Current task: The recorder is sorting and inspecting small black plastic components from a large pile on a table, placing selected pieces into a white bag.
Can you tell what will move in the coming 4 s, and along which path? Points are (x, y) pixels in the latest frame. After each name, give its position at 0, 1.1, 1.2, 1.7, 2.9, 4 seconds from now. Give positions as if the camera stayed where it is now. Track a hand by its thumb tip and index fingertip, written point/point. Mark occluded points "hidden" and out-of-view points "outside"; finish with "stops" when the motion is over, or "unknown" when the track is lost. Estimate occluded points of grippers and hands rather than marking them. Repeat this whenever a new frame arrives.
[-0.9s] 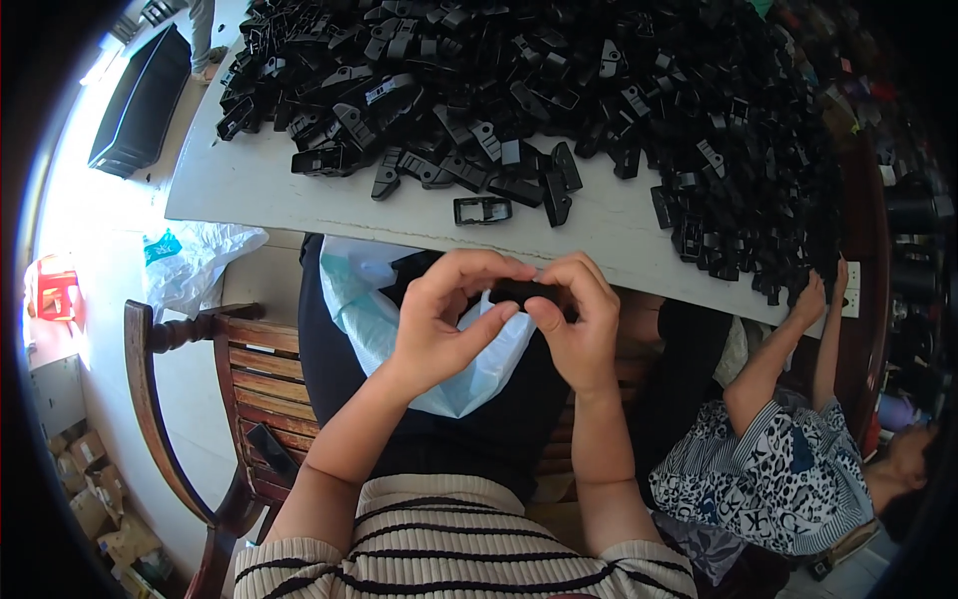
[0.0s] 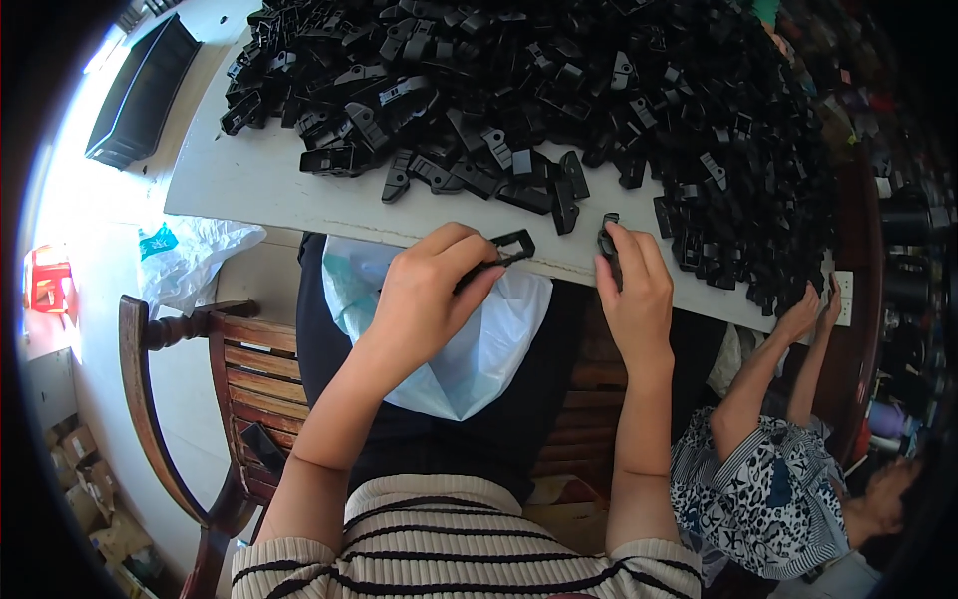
black plastic buckle frame: (504, 250) (514, 301) (512, 306) hidden hidden hidden
black plastic buckle lever: (609, 243) (544, 301) (533, 301) hidden hidden hidden
black plastic buckle frame: (524, 198) (524, 198) (524, 198) (524, 198) (531, 278) (544, 296)
black plastic buckle lever: hidden hidden hidden hidden (546, 259) (556, 284)
left hand: (494, 274)/(491, 255) (523, 320)/(523, 277) (515, 325)/(517, 285) (509, 243)/(532, 204) (510, 286)/(526, 248) (558, 315)/(554, 266)
right hand: (603, 256)/(610, 228) (526, 315)/(526, 283) (520, 324)/(532, 281) (556, 141)/(550, 120) (561, 272)/(564, 250) (560, 308)/(564, 293)

